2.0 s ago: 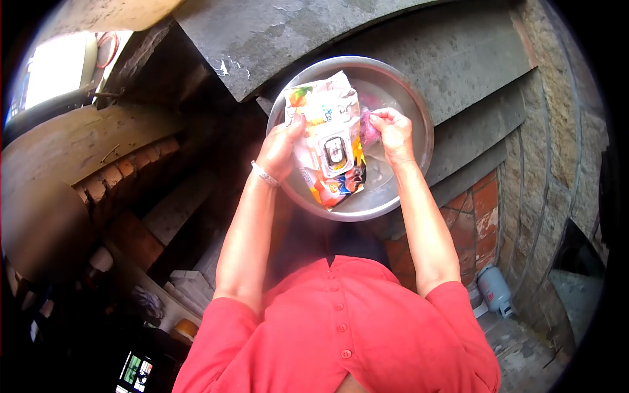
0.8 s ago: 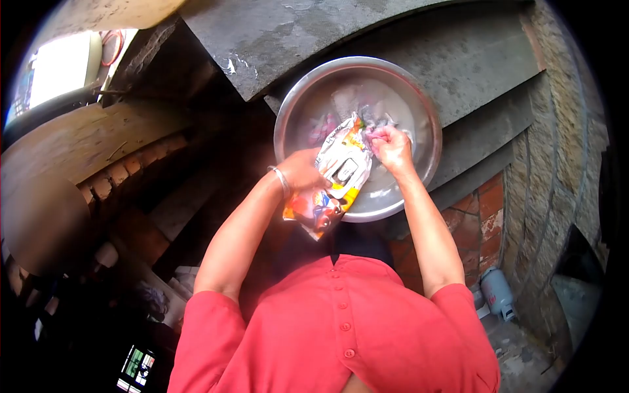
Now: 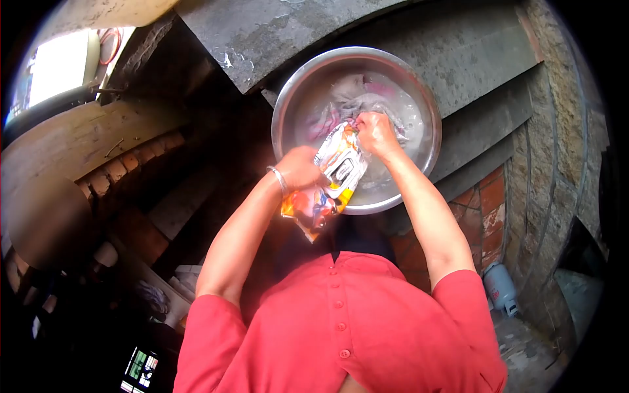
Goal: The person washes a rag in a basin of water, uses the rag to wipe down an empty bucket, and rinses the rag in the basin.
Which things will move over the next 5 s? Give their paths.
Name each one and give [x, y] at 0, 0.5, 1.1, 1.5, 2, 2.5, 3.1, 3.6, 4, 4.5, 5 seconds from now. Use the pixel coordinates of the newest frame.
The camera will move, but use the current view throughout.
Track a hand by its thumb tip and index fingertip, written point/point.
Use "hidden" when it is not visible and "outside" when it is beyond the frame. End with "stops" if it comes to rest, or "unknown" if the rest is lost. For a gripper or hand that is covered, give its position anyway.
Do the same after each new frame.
orange and white wet wipes packet: [325, 180] [328, 158] [287, 167] [294, 171] [283, 173] [276, 165] [289, 193] [261, 160] [263, 178] [269, 180] [281, 173]
grey and pink rag: [352, 118] [367, 125] [350, 131] [349, 138] [329, 144] [306, 151] [303, 139] [297, 161] [312, 148] [312, 153] [320, 146]
left hand: [325, 183]/[325, 170] [305, 188]/[317, 166] [310, 194]/[318, 171] [277, 184]/[254, 164] [264, 178]/[261, 167] [266, 171]/[271, 159] [288, 184]/[281, 168] [239, 164]/[245, 159] [216, 188]/[222, 181] [216, 192]/[222, 183] [226, 185]/[231, 178]
right hand: [353, 128]/[353, 124] [372, 136]/[370, 134] [346, 151]/[344, 147] [346, 154]/[344, 151] [316, 161]/[314, 159] [286, 177]/[285, 174] [289, 165]/[286, 165] [283, 200]/[283, 199] [322, 160]/[320, 160] [319, 141]/[321, 125] [317, 128]/[322, 130]

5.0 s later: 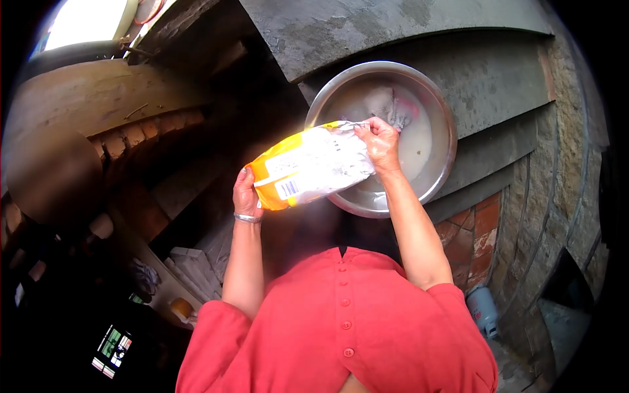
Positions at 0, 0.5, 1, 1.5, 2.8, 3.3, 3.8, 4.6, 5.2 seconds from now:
orange and white wet wipes packet: [307, 166] [308, 157] [309, 159] [324, 147] [316, 171] [324, 170] [277, 146] [193, 184] [291, 90]
grey and pink rag: [354, 145] [354, 138] [358, 151] [355, 161] [363, 140] [361, 136] [363, 148] [360, 152] [362, 154]
left hand: [249, 169]/[255, 163] [247, 159]/[255, 157] [243, 149]/[253, 150] [256, 104]/[270, 119] [321, 182]/[322, 160] [331, 182]/[335, 164] [266, 182]/[256, 164] [177, 226]/[169, 221] [252, 142]/[240, 128]
right hand: [354, 129]/[357, 131] [361, 125]/[365, 121] [366, 132]/[370, 131] [329, 149]/[328, 136] [348, 155]/[346, 150] [362, 156]/[357, 151] [373, 157]/[377, 135] [359, 149]/[365, 132] [362, 166]/[361, 156]

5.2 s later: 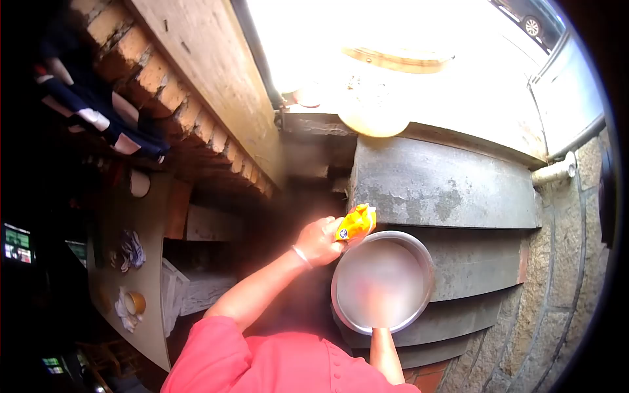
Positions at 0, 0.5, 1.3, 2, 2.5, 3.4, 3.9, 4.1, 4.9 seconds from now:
orange and white wet wipes packet: [357, 225] [381, 169] [387, 166] stops
grey and pink rag: [366, 285] [367, 286] [371, 286] [370, 281] [372, 287] [376, 285] [369, 284] [370, 278] [375, 271]
left hand: [346, 240]/[344, 230] [401, 205]/[414, 179] [369, 273]/[368, 277] [368, 274]/[371, 278] [365, 278]/[366, 277] [374, 279]/[378, 278] [369, 275]/[372, 275] [364, 272]/[365, 269] [367, 268]/[369, 267]
right hand: [365, 291]/[367, 285] [374, 301]/[377, 296] [367, 289]/[370, 284] [374, 286]/[374, 283] [387, 284]/[390, 286] [386, 277]/[389, 273] [379, 275]/[380, 273] [384, 273]/[385, 274] [373, 274]/[374, 268]

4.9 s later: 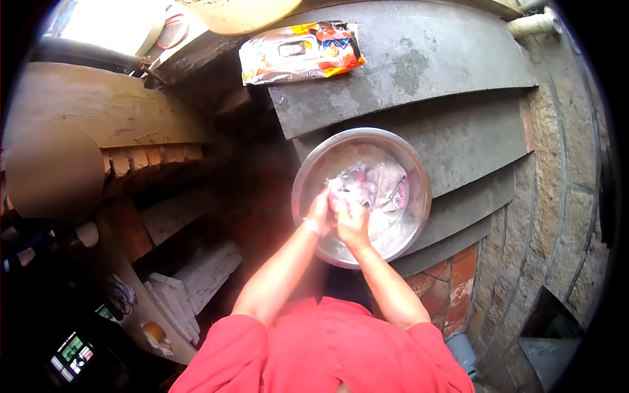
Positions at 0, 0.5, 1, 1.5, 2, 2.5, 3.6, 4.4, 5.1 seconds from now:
grey and pink rag: [345, 191] [347, 192] [344, 196] [345, 194] [353, 206] [353, 207] [364, 223] [364, 224] [349, 210]
left hand: [334, 189]/[338, 185] [332, 193]/[332, 189] [337, 190]/[342, 185] [334, 205]/[318, 195] [331, 192]/[355, 192] [339, 203]/[352, 203] [361, 201]/[367, 201] [375, 211]/[376, 208] [354, 200]/[353, 201]
right hand: [340, 200]/[340, 190] [363, 177]/[368, 174] [358, 178]/[360, 177] [360, 187]/[359, 180] [352, 236]/[353, 229] [346, 232]/[342, 224] [373, 218]/[362, 210] [358, 236]/[354, 225] [339, 230]/[345, 216]

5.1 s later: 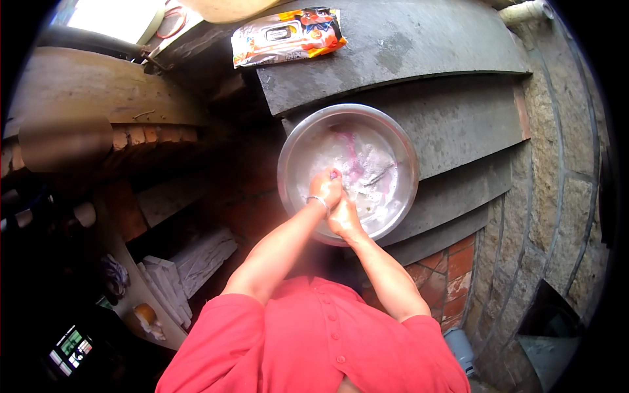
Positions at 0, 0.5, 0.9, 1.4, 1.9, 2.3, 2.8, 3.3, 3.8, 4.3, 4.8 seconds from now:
grey and pink rag: [336, 187] [340, 193] [296, 217] [195, 280] [172, 337] [173, 338] [173, 338] [173, 338] hidden hidden hidden
grey and pink rag: [374, 174] [374, 174] [374, 174] [374, 174] [362, 176] [353, 178] [340, 180] [343, 172] [334, 178] [347, 171] [348, 175]
left hand: [339, 176]/[339, 178] [345, 183]/[335, 187] [275, 224]/[264, 195] [180, 287]/[177, 277] [167, 343]/[159, 344] [128, 257]/[116, 256] [182, 230]/[171, 221] [286, 216]/[283, 197] [321, 159]/[329, 164] [335, 162]/[335, 161] [336, 172]/[338, 163]
right hand: [324, 204]/[330, 191] [326, 214]/[335, 191] [296, 241]/[302, 203] [327, 196]/[333, 174] [313, 204]/[325, 179] [315, 228]/[326, 203] [337, 206]/[351, 184] [348, 167]/[367, 150] [323, 193]/[324, 182] [356, 170]/[362, 165] [368, 161]/[369, 159]

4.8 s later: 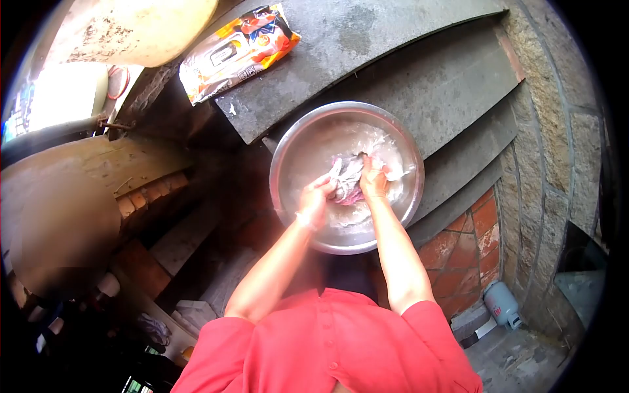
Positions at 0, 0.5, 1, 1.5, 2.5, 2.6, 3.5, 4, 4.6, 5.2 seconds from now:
grey and pink rag: [347, 179] [339, 191] [328, 184] [328, 190] [349, 187] [345, 187] [339, 184] [345, 188] [347, 186] [333, 201]
left hand: [333, 182]/[332, 169] [331, 181]/[338, 172] [326, 176]/[330, 166] [319, 171]/[329, 169] [332, 190]/[335, 182] [328, 188]/[329, 178] [329, 174]/[325, 166] [326, 196]/[323, 184] [343, 201]/[342, 188] [342, 190]/[353, 190]
right hand: [364, 157]/[365, 153] [346, 163]/[351, 159] [320, 193]/[326, 179] [324, 190]/[323, 186] [369, 166]/[374, 167] [366, 170]/[369, 170] [335, 192]/[336, 186] [371, 169]/[376, 163] [365, 175]/[375, 160] [337, 225]/[337, 218]

